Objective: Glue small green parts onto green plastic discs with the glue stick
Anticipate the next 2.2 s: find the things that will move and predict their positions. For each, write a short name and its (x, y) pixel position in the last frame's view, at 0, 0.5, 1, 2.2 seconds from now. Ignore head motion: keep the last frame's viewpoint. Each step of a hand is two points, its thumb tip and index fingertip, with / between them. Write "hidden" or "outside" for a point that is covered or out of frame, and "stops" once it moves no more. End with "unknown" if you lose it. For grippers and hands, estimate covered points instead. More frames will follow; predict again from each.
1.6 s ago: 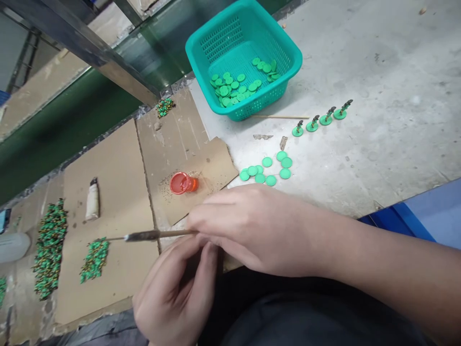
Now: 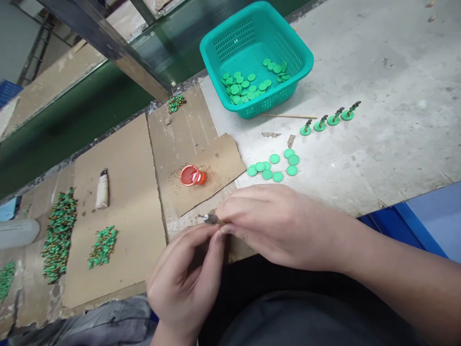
wooden glue stick with dark needle tip: (215, 220) (224, 210) (267, 204) (285, 220)
green plastic disc: hidden hidden (213, 268) (229, 225)
small green and brown figure: hidden hidden (201, 263) (220, 221)
left hand: (216, 235)/(219, 234) (216, 234)/(219, 234) (181, 262)/(190, 266) (199, 225)/(208, 223)
right hand: (231, 223)/(222, 244) (227, 226)/(220, 240) (254, 221)/(253, 234) (273, 231)/(272, 242)

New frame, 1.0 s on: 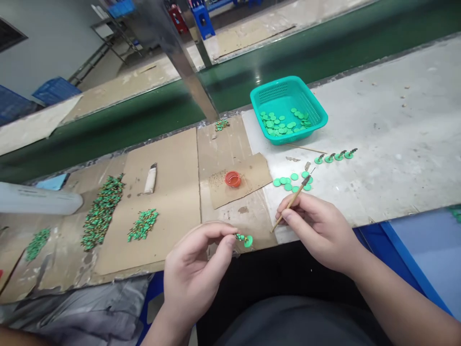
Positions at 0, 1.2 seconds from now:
wooden glue stick with dark needle tip: (292, 202) (303, 214)
green plastic disc: (249, 241) (266, 210)
small green and brown figure: (241, 236) (260, 207)
left hand: (226, 234)/(233, 236) (251, 205)/(250, 209)
right hand: (282, 212)/(279, 221) (294, 220)/(292, 228)

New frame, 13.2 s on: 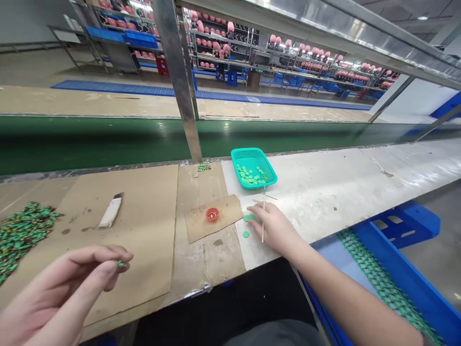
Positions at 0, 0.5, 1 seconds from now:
wooden glue stick with dark needle tip: (263, 217) (267, 219) (257, 234)
right hand: (250, 222)/(244, 217) (256, 217)/(254, 216) (244, 236)/(244, 236)

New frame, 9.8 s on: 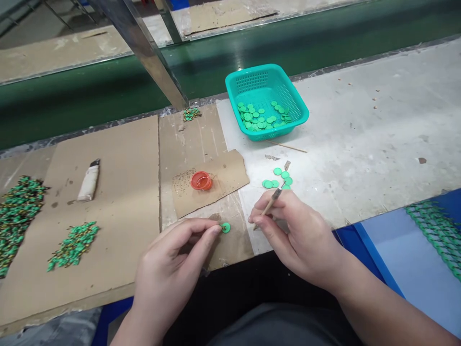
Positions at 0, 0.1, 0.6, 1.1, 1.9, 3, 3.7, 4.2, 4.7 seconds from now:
wooden glue stick with dark needle tip: (268, 207) (266, 211) (253, 200) (231, 202) (219, 215) (229, 218) (213, 224) (306, 194) (297, 203)
small green and brown figure: (221, 228) (222, 229) (224, 228) (225, 229) hidden hidden hidden (210, 248) (181, 294)
green plastic disc: (226, 228) (226, 228) (227, 227) (231, 228) hidden hidden hidden (217, 254) (186, 314)
left hand: (215, 227)/(217, 233) (217, 229)/(218, 233) (213, 236)/(222, 231) (215, 236)/(224, 235) (216, 235)/(223, 235) (210, 248)/(221, 243) (210, 246)/(221, 243) (199, 241)/(206, 244) (165, 287)/(191, 274)
right hand: (258, 216)/(257, 219) (256, 220)/(254, 227) (251, 219)/(242, 226) (235, 219)/(228, 229) (232, 225)/(220, 238) (227, 234)/(214, 241) (228, 230)/(211, 242) (278, 210)/(274, 217) (272, 218)/(268, 224)

